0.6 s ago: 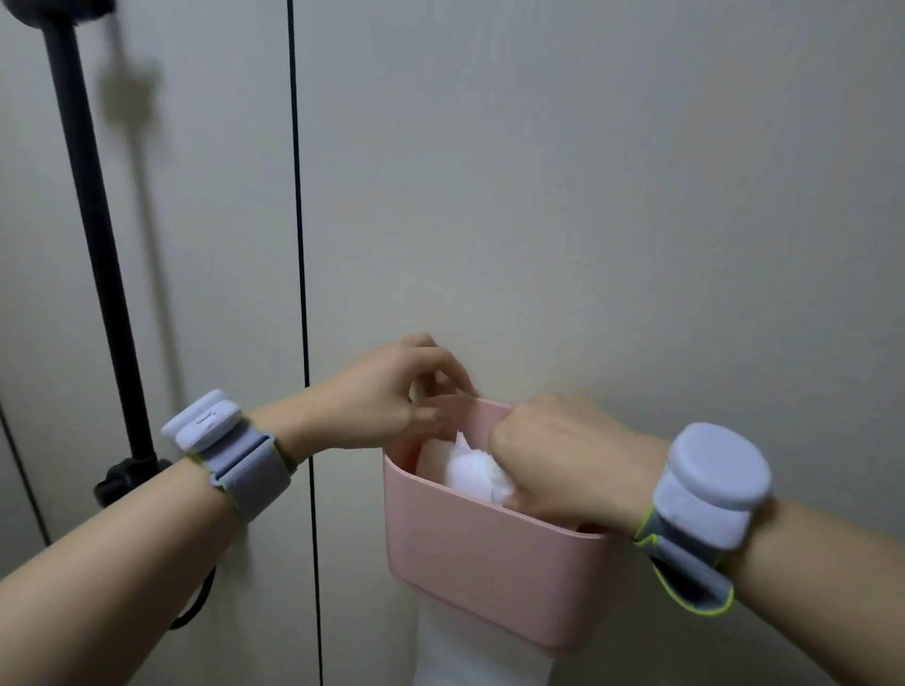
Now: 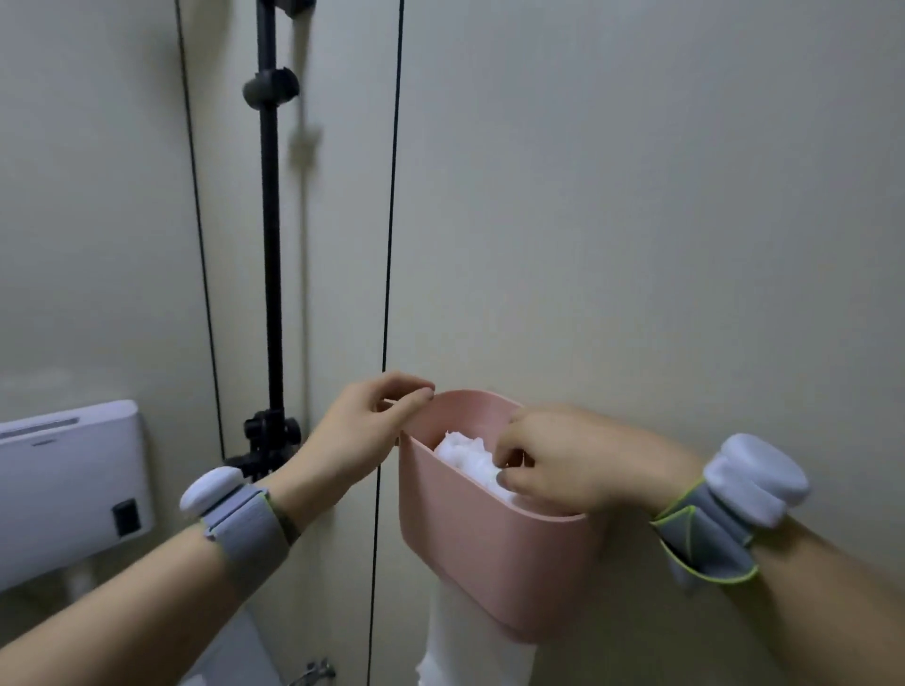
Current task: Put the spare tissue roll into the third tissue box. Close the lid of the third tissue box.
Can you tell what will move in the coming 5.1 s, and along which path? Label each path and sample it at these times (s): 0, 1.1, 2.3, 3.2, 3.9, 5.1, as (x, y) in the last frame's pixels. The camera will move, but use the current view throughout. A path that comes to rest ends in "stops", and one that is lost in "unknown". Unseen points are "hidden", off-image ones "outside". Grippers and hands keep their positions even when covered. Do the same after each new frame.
pink tissue box lid: hidden hidden hidden hidden outside (496, 439)
white tissue roll: (474, 464) hidden hidden hidden (460, 487) hidden

